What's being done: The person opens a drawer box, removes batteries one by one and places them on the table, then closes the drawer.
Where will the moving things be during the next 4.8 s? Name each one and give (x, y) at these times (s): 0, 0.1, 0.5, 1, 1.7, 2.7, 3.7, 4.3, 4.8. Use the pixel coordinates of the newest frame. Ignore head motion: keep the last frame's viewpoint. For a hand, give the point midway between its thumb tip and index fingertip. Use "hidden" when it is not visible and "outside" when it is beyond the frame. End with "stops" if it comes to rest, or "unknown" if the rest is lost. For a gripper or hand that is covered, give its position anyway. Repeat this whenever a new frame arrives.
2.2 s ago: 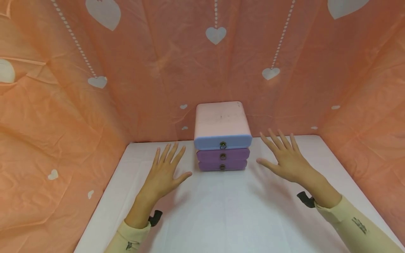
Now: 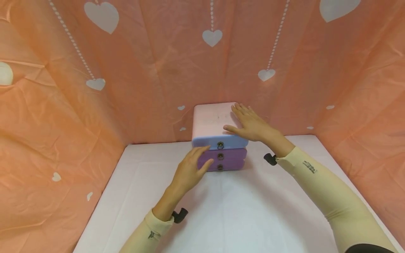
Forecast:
left hand: (209, 154) (210, 154) (214, 152) (217, 152) (218, 152) (222, 151) stops
right hand: (227, 117) (226, 117) (224, 115) (222, 112) stops

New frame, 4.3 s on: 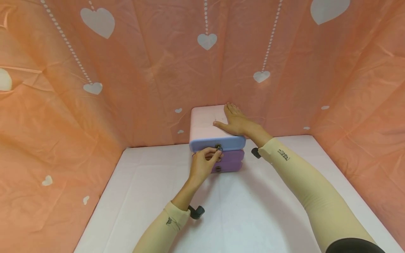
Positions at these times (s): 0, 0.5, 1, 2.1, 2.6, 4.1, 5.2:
blue plastic drawer: (218, 144) (218, 144) (217, 144) (218, 147) (218, 149) (220, 156) (220, 159)
left hand: (219, 152) (218, 153) (218, 154) (218, 158) (218, 162) (220, 174) (219, 182)

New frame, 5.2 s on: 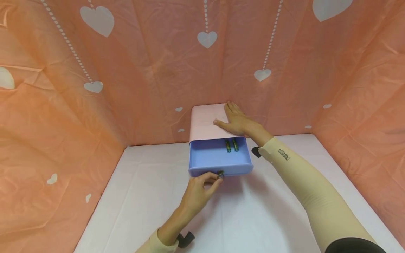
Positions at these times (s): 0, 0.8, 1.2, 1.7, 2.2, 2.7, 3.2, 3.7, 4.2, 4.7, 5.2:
left hand: (219, 181) (220, 186) (220, 188) (220, 191) (220, 193) (221, 193) (221, 193) (221, 196) (220, 197) stops

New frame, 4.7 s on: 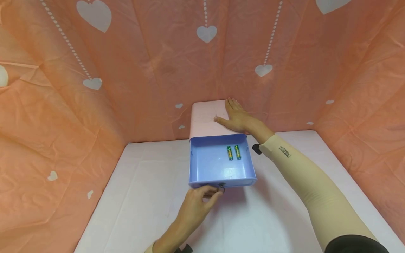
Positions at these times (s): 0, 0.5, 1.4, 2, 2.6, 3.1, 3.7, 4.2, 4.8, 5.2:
left hand: (220, 193) (218, 196) (216, 173) (222, 160) (226, 155) stops

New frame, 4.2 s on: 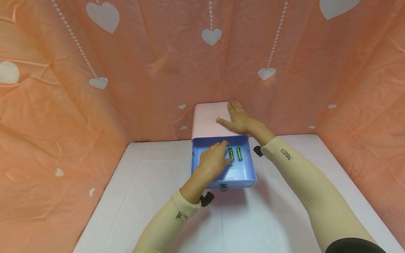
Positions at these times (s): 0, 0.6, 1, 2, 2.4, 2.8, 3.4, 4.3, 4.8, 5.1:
green and yellow battery: (231, 154) (231, 154) (232, 154) (232, 155) (228, 153) (221, 150) (204, 146) (182, 151) (178, 157) (175, 159)
left hand: (229, 153) (229, 154) (229, 155) (230, 157) (226, 155) (218, 152) (201, 149) (180, 153) (175, 158) (172, 160)

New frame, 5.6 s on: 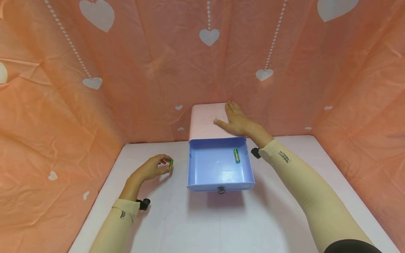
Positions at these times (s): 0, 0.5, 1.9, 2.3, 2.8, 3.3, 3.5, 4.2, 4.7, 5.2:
left hand: (168, 165) (169, 168) (170, 169) (170, 168) (169, 163) (172, 159) (175, 158) (194, 160) (211, 162) (224, 162)

